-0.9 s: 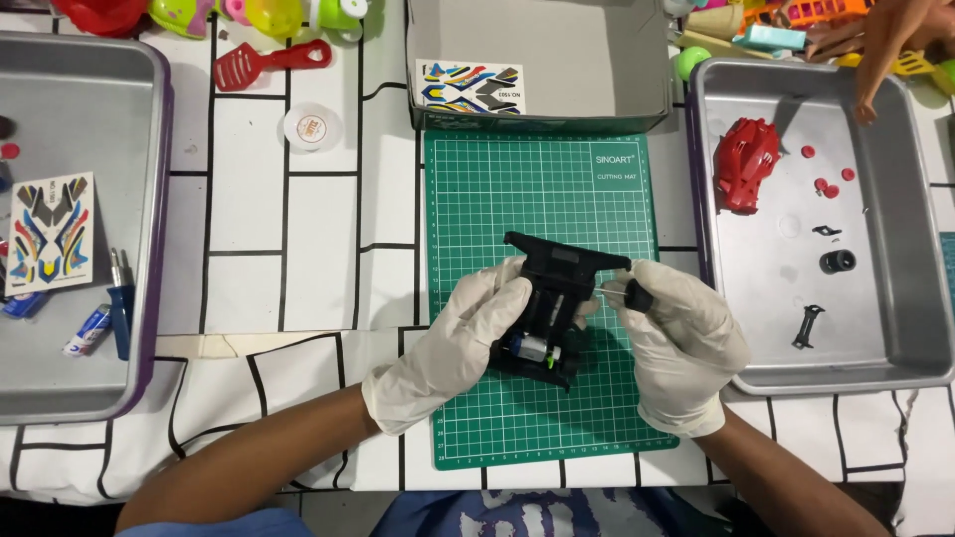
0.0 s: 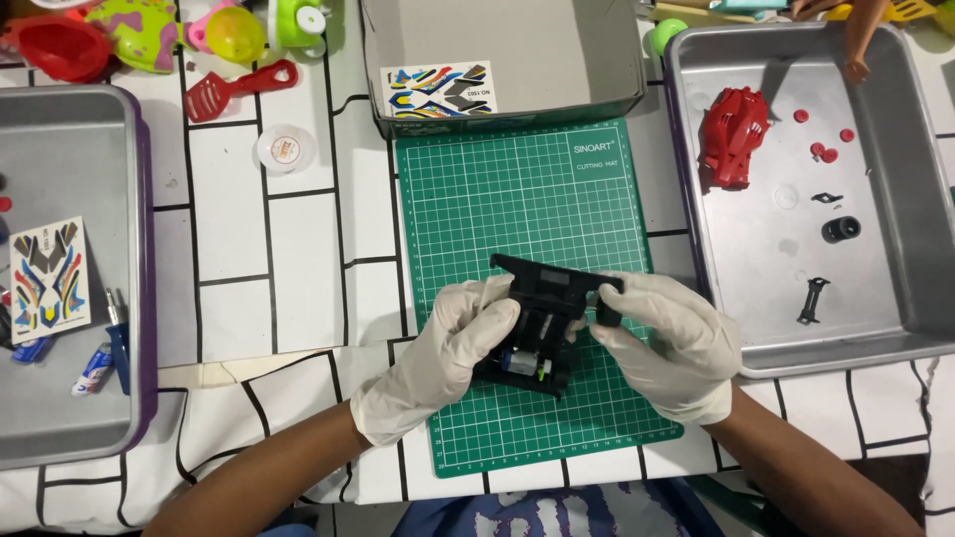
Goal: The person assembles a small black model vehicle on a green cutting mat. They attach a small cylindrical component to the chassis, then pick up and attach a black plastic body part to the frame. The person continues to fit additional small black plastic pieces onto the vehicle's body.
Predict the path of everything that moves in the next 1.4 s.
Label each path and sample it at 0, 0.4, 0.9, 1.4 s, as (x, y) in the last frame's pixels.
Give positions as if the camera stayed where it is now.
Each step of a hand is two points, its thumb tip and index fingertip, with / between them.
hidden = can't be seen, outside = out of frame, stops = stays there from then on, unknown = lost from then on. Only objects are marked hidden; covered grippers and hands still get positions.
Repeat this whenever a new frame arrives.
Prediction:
black model car chassis: (539, 325) (531, 321) (519, 356) (549, 358)
black wheel with metal axle: (609, 309) (600, 284) hidden hidden
left hand: (515, 308)/(540, 302) (542, 307)/(571, 285) (526, 337)/(545, 298) (536, 354)/(549, 296)
right hand: (583, 309)/(601, 293) (591, 298)/(607, 268) (567, 323)/(584, 288) (618, 278)/(591, 282)

